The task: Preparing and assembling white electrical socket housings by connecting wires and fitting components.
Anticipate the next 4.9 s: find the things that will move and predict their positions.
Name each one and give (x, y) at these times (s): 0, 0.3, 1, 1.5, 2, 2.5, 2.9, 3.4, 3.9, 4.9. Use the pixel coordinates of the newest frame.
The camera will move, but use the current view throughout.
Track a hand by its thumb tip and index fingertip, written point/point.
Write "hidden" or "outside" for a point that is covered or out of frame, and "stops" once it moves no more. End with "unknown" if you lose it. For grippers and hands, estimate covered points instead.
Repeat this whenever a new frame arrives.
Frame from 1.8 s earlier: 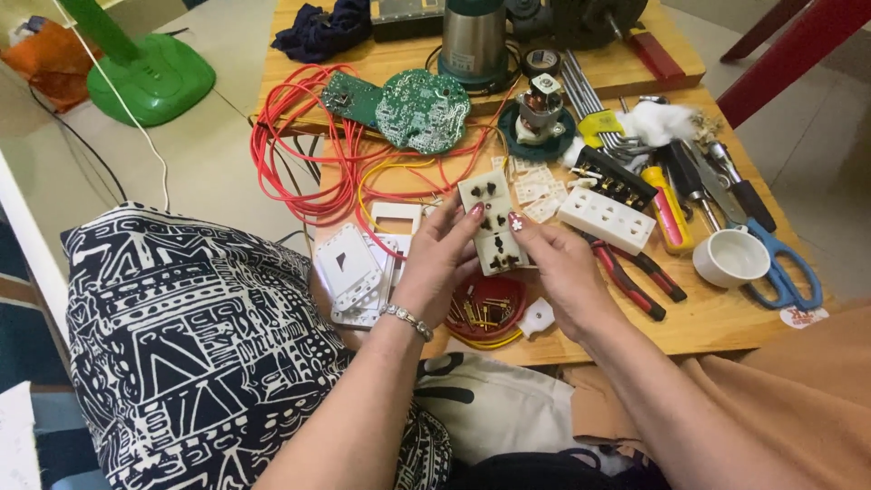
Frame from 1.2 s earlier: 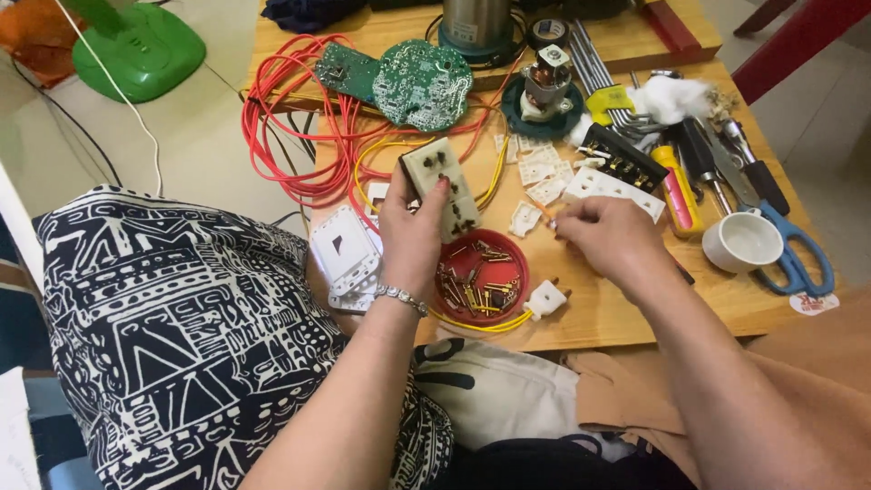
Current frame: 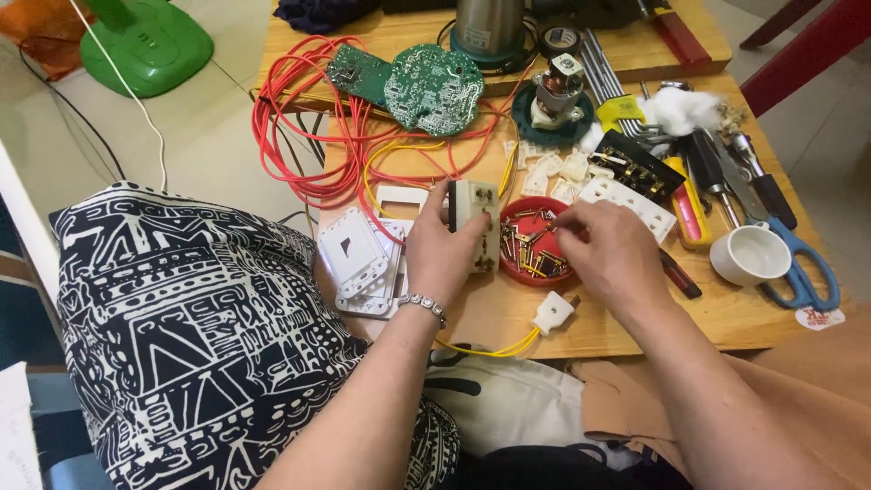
cream socket housing with black back: (474, 225) (475, 223) (477, 224) (478, 224) (472, 220) (471, 218) (471, 220) (486, 222) (492, 225) (501, 223)
left hand: (487, 218)/(445, 180) (487, 219)/(447, 183) (487, 218)/(449, 183) (489, 218)/(452, 187) (482, 192)/(448, 191) (478, 194)/(444, 190) (485, 201)/(443, 191) (500, 216)/(467, 183) (507, 221)/(478, 188) (513, 211)/(488, 182)
right hand: (565, 230)/(558, 226) (534, 264)/(527, 259) (569, 247)/(550, 244) (535, 268)/(521, 262) (531, 268)/(522, 266) (540, 256)/(530, 253) (526, 265)/(523, 259) (540, 227)/(539, 222) (532, 220)/(535, 214) (526, 222)/(524, 221)

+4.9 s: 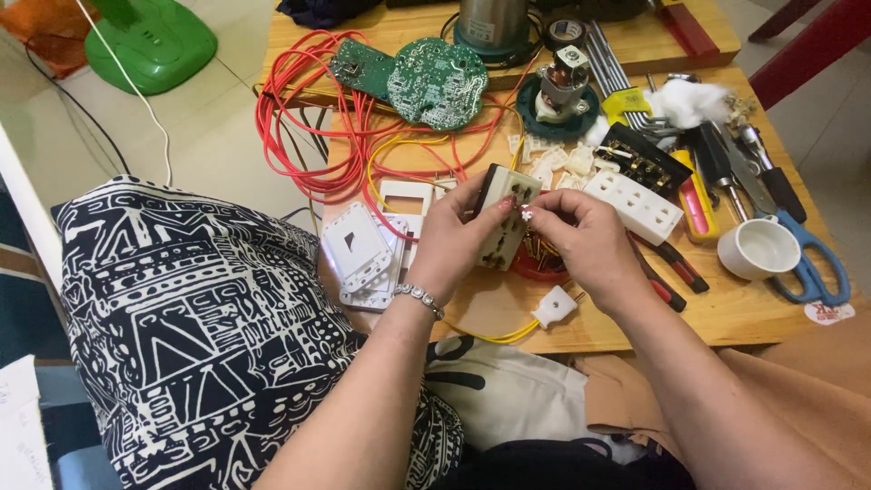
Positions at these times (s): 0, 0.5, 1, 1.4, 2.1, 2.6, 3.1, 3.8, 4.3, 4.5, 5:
cream socket housing with black back: (504, 216) (503, 220) (479, 216) (468, 213) (465, 210) (468, 213) (474, 216) stops
orange screwdriver: hidden hidden hidden (600, 264) (600, 264) (600, 264) (596, 233) (558, 221) (545, 226) stops
left hand: (516, 204)/(491, 175) (513, 202)/(489, 181) (481, 189)/(459, 186) (474, 187)/(446, 182) (469, 185)/(443, 183) (472, 188)/(442, 182) (478, 190)/(452, 181) (480, 192)/(452, 180) (480, 195)/(453, 176) stops
right hand: (529, 215)/(528, 215) (522, 213)/(522, 216) (568, 211)/(571, 208) (590, 229)/(590, 224) (581, 236)/(576, 230) (621, 246)/(615, 247) (595, 266)/(608, 251) (574, 251)/(572, 237) (583, 242)/(572, 246) (581, 240)/(570, 248) (580, 242)/(569, 253)

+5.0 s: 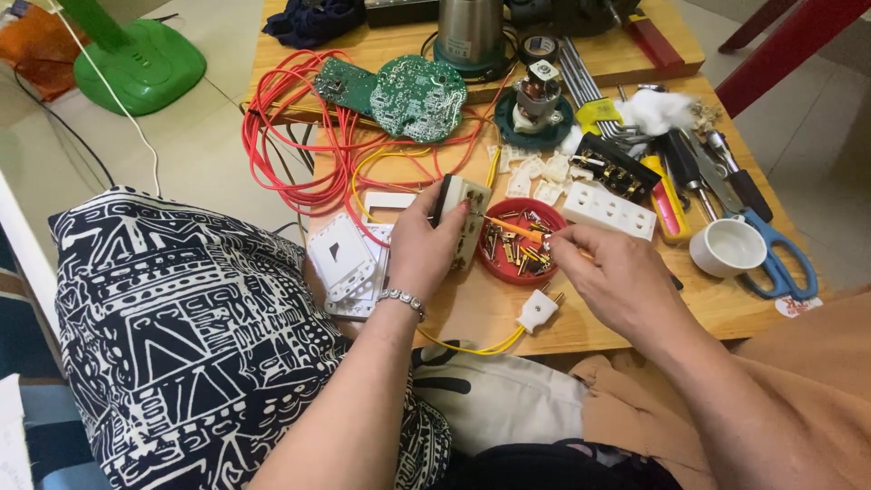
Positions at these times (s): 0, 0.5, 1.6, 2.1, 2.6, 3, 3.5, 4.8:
left hand: (468, 203)/(442, 184) (479, 229)/(448, 177) (471, 231)/(444, 179) (469, 232)/(445, 177) (464, 231)/(437, 177) (464, 230)/(438, 176) (463, 232)/(438, 180) (470, 222)/(443, 176)
right hand: (557, 244)/(549, 255) (564, 242)/(554, 256) (566, 243)/(547, 231) (536, 252)/(539, 256) (542, 256)/(541, 251) (536, 251)/(538, 271) (531, 259)/(524, 244) (538, 251)/(532, 249)

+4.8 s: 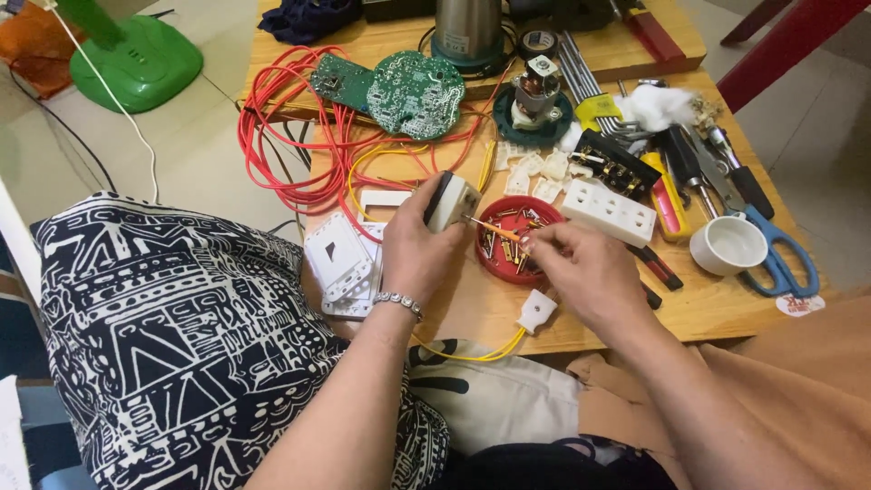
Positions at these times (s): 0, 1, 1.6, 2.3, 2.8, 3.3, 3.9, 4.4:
cream socket housing with black back: (452, 206) (470, 206) (494, 211) (445, 206) (447, 204) (449, 202) (441, 212) (442, 213)
orange screwdriver: (505, 233) (561, 242) (538, 218) (549, 222) (547, 224) (546, 225) (576, 215) (561, 219)
left hand: (468, 220)/(440, 173) (480, 224)/(460, 169) (498, 243)/(495, 173) (458, 197)/(414, 177) (452, 186)/(414, 186) (465, 193)/(425, 180) (465, 206)/(419, 191) (463, 209)/(418, 191)
right hand: (536, 250)/(530, 247) (566, 271)/(571, 262) (526, 245)/(527, 251) (533, 248)/(537, 241) (532, 251)/(533, 244) (531, 251)/(534, 246) (563, 238)/(569, 237) (560, 245)/(563, 243)

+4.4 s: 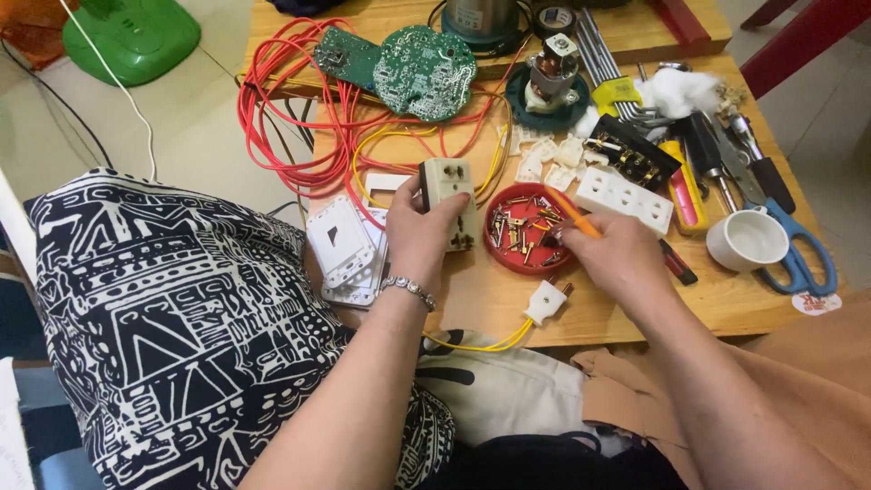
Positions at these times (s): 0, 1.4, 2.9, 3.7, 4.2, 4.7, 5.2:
orange screwdriver: (570, 211) (569, 211) (537, 230) (532, 229) (534, 233) (551, 219) (508, 215)
right hand: (569, 239)/(571, 236) (573, 241)/(568, 224) (557, 240)/(540, 226) (547, 243)/(535, 231) (550, 245)/(540, 230) (555, 244)/(555, 229) (510, 238)/(520, 227)

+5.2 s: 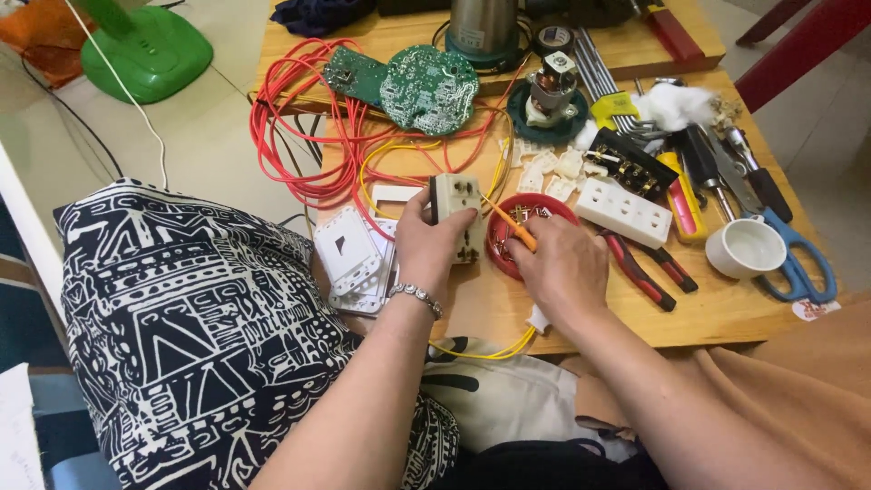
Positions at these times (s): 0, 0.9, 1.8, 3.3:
cream socket housing with black back: (457, 216) (486, 216) (494, 212) (455, 209)
orange screwdriver: (510, 223) (540, 190) (541, 192) (516, 205)
left hand: (483, 214)/(437, 191) (503, 222)/(474, 186) (506, 228)/(482, 182) (477, 205)/(437, 182)
right hand: (512, 246)/(522, 235) (514, 220)/(516, 221) (511, 219)/(514, 219) (510, 223)/(510, 228)

